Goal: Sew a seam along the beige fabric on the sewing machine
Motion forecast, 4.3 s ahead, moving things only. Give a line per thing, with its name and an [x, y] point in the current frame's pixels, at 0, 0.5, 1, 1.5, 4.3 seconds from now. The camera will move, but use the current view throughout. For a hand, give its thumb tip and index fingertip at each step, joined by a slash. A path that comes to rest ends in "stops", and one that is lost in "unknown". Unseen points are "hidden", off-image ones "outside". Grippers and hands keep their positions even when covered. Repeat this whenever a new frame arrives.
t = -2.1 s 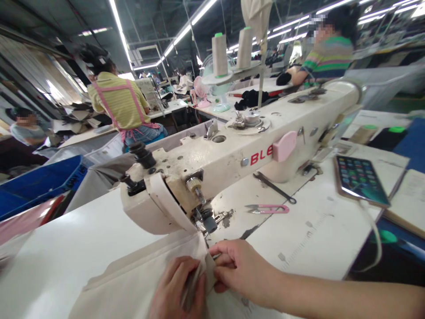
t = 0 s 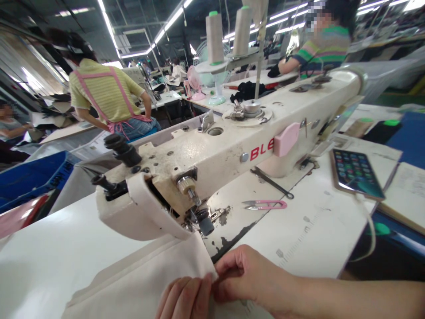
beige fabric piece: [143, 279] [128, 290] [116, 282] [106, 279] [160, 269]
right hand: [219, 299]/[215, 298] [216, 281]/[214, 291] [206, 267]/[205, 273] [205, 258]/[197, 251] [205, 260]/[201, 269]

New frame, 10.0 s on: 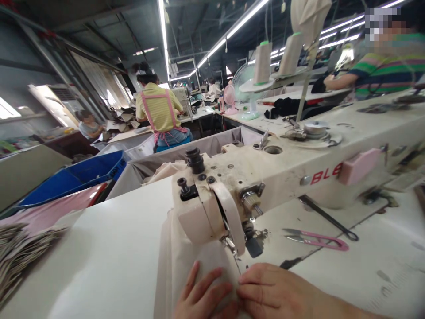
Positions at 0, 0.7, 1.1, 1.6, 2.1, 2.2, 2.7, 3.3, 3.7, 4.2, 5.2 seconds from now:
beige fabric piece: [186, 261] [170, 247] [172, 246] [186, 276] [176, 273] [176, 274] [170, 271] [169, 276] [171, 272] [176, 275] [167, 269]
left hand: outside/[233, 301] [209, 259]/[221, 246] [207, 254]/[211, 245] unknown

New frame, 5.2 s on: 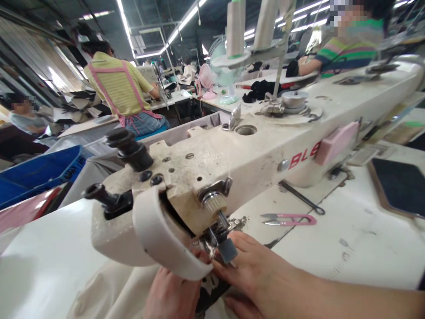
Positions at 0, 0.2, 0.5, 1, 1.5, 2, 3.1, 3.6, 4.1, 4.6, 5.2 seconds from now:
beige fabric piece: [129, 291] [127, 292] [127, 292] [130, 292] [127, 292] [123, 295] [129, 291] [125, 291] [125, 292] [123, 293] [119, 294]
left hand: [197, 276]/[207, 261] [195, 272]/[204, 256] [197, 268]/[204, 260] [198, 270]/[207, 258] [200, 268]/[209, 260] [196, 261]/[199, 260] [195, 253]/[201, 252] [196, 255]/[199, 257] [195, 255]/[200, 255] [193, 254]/[199, 256] [189, 247]/[193, 247]
right hand: [227, 303]/[208, 274] [229, 303]/[209, 271] [229, 303]/[206, 271] [238, 304]/[214, 276] [241, 286]/[219, 274] [240, 274]/[223, 269] [231, 272]/[216, 260] [230, 273]/[210, 255] [234, 274]/[216, 259] [230, 274]/[212, 257] [233, 274]/[219, 266]

